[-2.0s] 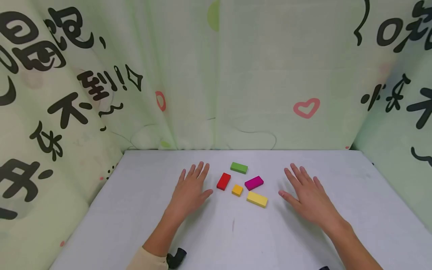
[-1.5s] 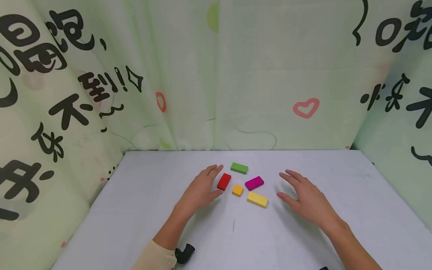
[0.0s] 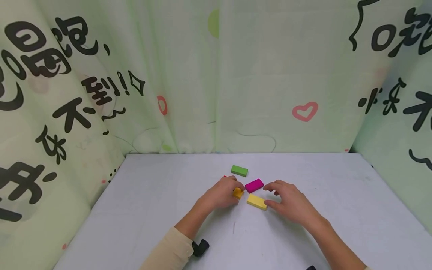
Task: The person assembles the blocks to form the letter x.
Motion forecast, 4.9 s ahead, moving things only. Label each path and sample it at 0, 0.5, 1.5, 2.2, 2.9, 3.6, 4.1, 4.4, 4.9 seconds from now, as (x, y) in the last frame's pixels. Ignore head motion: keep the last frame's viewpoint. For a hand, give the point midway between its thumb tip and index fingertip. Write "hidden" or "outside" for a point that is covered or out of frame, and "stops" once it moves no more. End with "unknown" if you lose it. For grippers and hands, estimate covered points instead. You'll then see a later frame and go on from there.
small orange square block: (238, 193) (239, 193) (237, 196) (239, 210) (241, 216) stops
left hand: (246, 196) (248, 195) (245, 197) (249, 210) (250, 217) (250, 218) (243, 218) (241, 224) (241, 231)
right hand: (269, 196) (268, 195) (263, 198) (261, 200) stops

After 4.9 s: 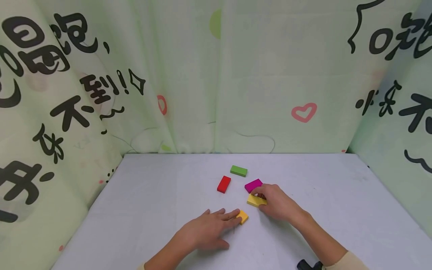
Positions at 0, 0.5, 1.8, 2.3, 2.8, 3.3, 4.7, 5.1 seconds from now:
yellow rectangular block: (257, 201) (257, 201) (262, 212) (263, 216) (260, 224) (257, 228) (252, 226) (252, 227)
right hand: (260, 201) (260, 201) (265, 210) (265, 214) (263, 222) (260, 227) (255, 225) (255, 224)

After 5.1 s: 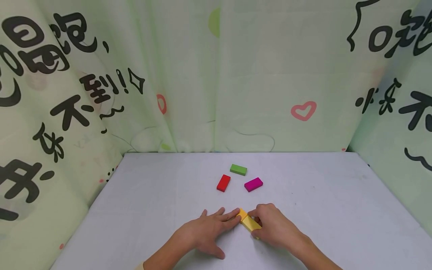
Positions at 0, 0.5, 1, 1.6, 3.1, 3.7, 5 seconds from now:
right hand: (254, 223) (254, 223) (254, 222) (260, 214) (254, 220) stops

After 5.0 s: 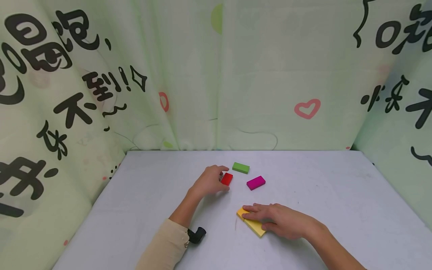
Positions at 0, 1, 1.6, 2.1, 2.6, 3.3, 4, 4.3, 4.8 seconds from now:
red rectangular block: (227, 179) (227, 179) (227, 179) (227, 179) (227, 179) (227, 181) (230, 193) (228, 198) (226, 207)
left hand: (235, 178) (235, 179) (235, 180) (235, 180) (235, 180) (235, 182) (239, 194) (237, 200) (234, 208)

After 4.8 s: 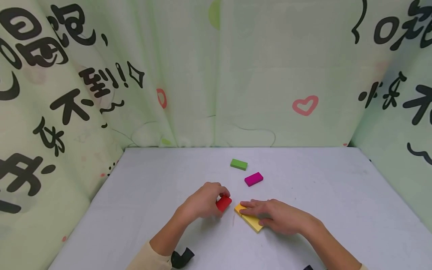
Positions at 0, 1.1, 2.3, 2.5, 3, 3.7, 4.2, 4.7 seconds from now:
red rectangular block: (223, 203) (227, 218) (230, 220) stops
left hand: (232, 205) (236, 220) (236, 218) (237, 218) (237, 218) (237, 218) (237, 218) (237, 211)

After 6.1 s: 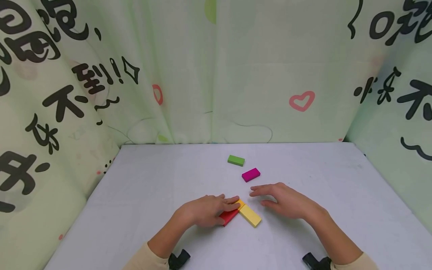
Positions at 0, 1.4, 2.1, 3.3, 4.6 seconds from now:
right hand: (261, 199) (263, 175) (256, 173) (254, 174) (256, 179)

